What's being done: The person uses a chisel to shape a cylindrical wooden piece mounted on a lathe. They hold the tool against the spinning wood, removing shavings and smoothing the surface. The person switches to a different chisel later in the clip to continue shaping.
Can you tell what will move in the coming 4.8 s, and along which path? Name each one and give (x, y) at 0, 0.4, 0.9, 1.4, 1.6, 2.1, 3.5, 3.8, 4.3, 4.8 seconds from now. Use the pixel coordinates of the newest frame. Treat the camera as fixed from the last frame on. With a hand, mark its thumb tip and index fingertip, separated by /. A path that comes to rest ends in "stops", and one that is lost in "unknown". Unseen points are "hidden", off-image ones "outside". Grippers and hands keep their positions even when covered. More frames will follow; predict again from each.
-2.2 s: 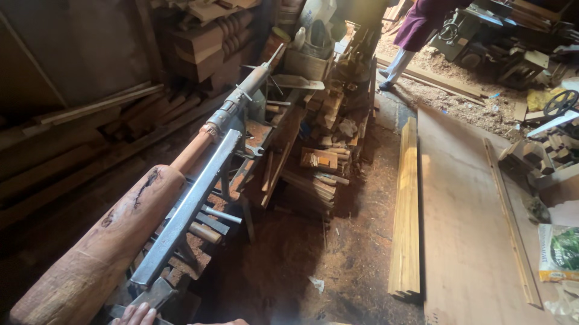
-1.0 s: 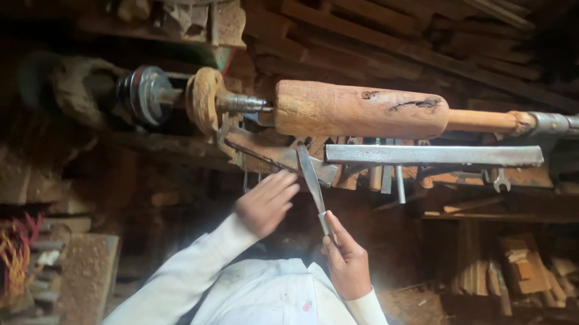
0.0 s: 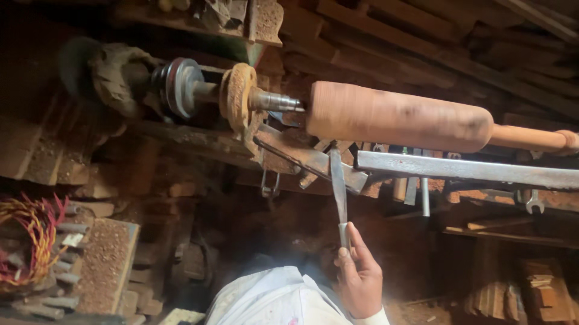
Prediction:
flat steel chisel: (341, 206) (322, 201) (319, 198) (323, 197) (324, 196) (330, 191) (308, 201) (314, 205) (324, 206) (334, 208)
left hand: (182, 323)/(176, 304) (273, 213)/(279, 198) (313, 178)/(325, 170) (313, 176)/(325, 167) (314, 174)/(325, 165) (313, 174)/(325, 163) (302, 177)/(312, 169) (306, 182)/(317, 174) (311, 181)/(322, 174) (327, 185)/(339, 178)
right hand: (341, 254)/(350, 228) (322, 249)/(331, 223) (315, 237)/(327, 215) (324, 234)/(334, 212) (329, 233)/(337, 209) (341, 226)/(343, 202) (310, 239)/(319, 215) (309, 245)/(321, 222) (330, 241)/(337, 217) (332, 247)/(343, 225)

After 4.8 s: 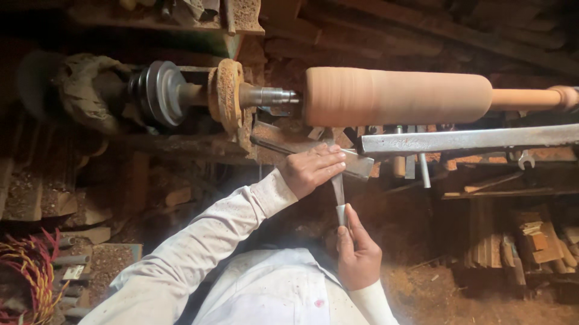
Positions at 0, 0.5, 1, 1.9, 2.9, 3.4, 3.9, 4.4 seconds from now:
flat steel chisel: (339, 194) (345, 190) (347, 194) (354, 187) (352, 188) (333, 184) (339, 190) (347, 197)
left hand: (330, 171)/(342, 163) (329, 170)/(342, 159) (332, 170)/(345, 160) (334, 168)/(349, 157) (338, 171)/(348, 162) (390, 206)/(395, 201) (392, 213)/(399, 207) (339, 177)/(347, 170)
right hand: (341, 232)/(349, 209) (354, 227)/(356, 204) (356, 225)/(359, 201) (364, 224)/(365, 199) (363, 223)/(365, 200) (410, 272)/(410, 249) (405, 276)/(406, 251) (352, 238)/(356, 211)

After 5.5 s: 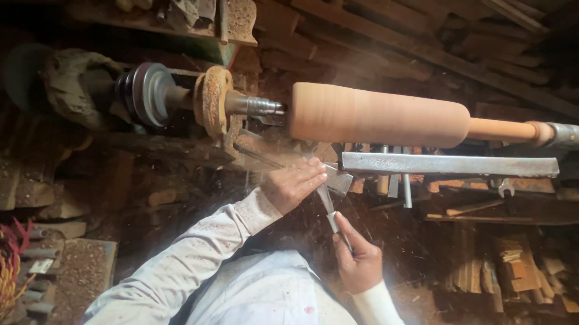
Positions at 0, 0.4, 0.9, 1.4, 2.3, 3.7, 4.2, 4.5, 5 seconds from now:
flat steel chisel: (327, 201) (332, 197) (328, 202) (329, 210) (343, 209) (346, 211) (340, 213) (339, 215) (350, 210)
left hand: (311, 182)/(324, 174) (314, 183)/(323, 173) (310, 185)/(320, 176) (321, 190)/(332, 182) (332, 191)/(343, 182) (338, 195)/(347, 185) (333, 195)/(346, 189) (335, 197)/(347, 191) (339, 196)/(351, 190)
right hand: (337, 239)/(339, 216) (344, 231)/(342, 206) (342, 233)/(341, 211) (329, 246)/(338, 223) (348, 244)/(353, 219) (351, 246)/(355, 221) (336, 251)/(347, 228) (331, 252)/(345, 231) (350, 250)/(356, 226)

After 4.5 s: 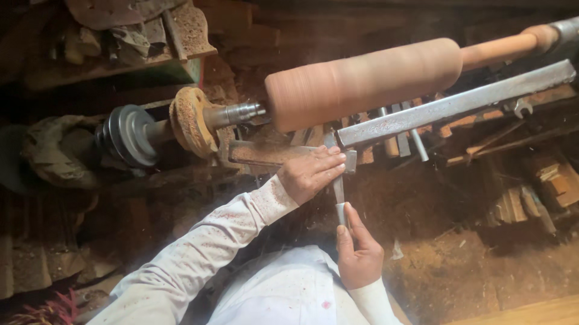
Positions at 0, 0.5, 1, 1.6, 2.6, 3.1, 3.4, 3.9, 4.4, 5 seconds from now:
flat steel chisel: (339, 191) (350, 184) (345, 194) (349, 190) (375, 192) (397, 155) (406, 152) (407, 139) (422, 147) (448, 150)
left hand: (329, 174)/(340, 165) (333, 172)/(343, 163) (333, 176)/(344, 169) (331, 177)/(341, 169) (355, 178)/(366, 169) (380, 150)/(383, 136) (384, 148)/(388, 132) (382, 138)/(386, 123) (395, 138)/(404, 126) (432, 139)/(439, 128)
right hand: (341, 230)/(351, 206) (360, 224)/(362, 198) (350, 232)/(356, 208) (359, 228)/(360, 202) (388, 236)/(389, 205) (426, 190)/(414, 164) (436, 179)/(423, 155) (440, 165)/(420, 140) (453, 176)/(436, 148) (471, 184)/(456, 156)

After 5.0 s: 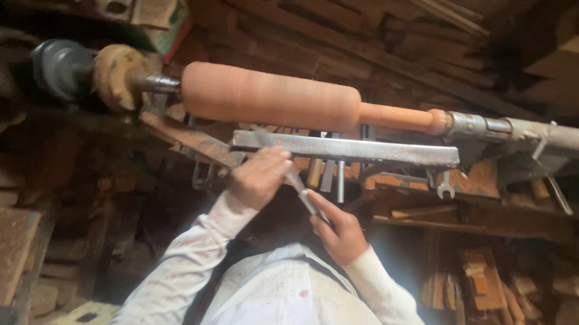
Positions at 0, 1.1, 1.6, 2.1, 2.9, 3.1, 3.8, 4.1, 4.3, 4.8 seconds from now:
flat steel chisel: (298, 184) (257, 183) (257, 179) (261, 171) (262, 179) (261, 181) (266, 189) (273, 191) (277, 192) (288, 195)
left hand: (282, 170)/(286, 161) (241, 170)/(247, 158) (236, 167)/(243, 153) (238, 165)/(241, 151) (245, 168)/(249, 154) (247, 171)/(249, 157) (252, 173)/(257, 164) (257, 173)/(264, 164) (262, 173)/(269, 166) (276, 174)/(282, 167)
right hand: (315, 221)/(310, 193) (272, 220)/(274, 196) (277, 213)/(276, 189) (289, 201)/(280, 178) (277, 211)/(275, 187) (276, 216)/(277, 192) (278, 226)/(282, 202) (283, 228)/(288, 204) (287, 229)/(293, 206) (295, 233)/(302, 210)

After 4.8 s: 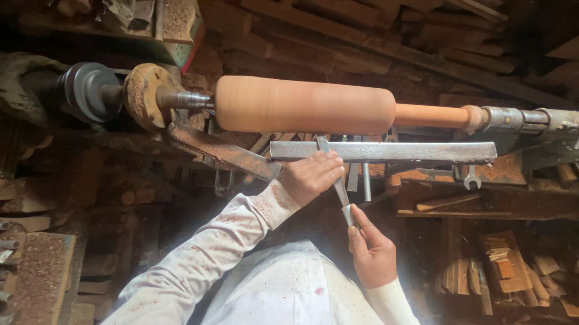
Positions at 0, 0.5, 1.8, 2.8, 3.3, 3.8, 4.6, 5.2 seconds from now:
flat steel chisel: (343, 194) (353, 197) (396, 200) (378, 202) (364, 200) (349, 197) (328, 189) (313, 184)
left hand: (331, 175)/(339, 168) (342, 177)/(351, 170) (390, 178)/(402, 172) (373, 181)/(383, 177) (355, 180)/(364, 175) (336, 179)/(343, 172) (309, 178)/(315, 164) (292, 172)/(296, 158)
right hand: (351, 232)/(355, 208) (360, 234)/(365, 210) (394, 239)/(403, 215) (376, 238)/(385, 216) (368, 238)/(375, 214) (361, 233)/(363, 208) (348, 224)/(345, 198) (336, 215)/(329, 191)

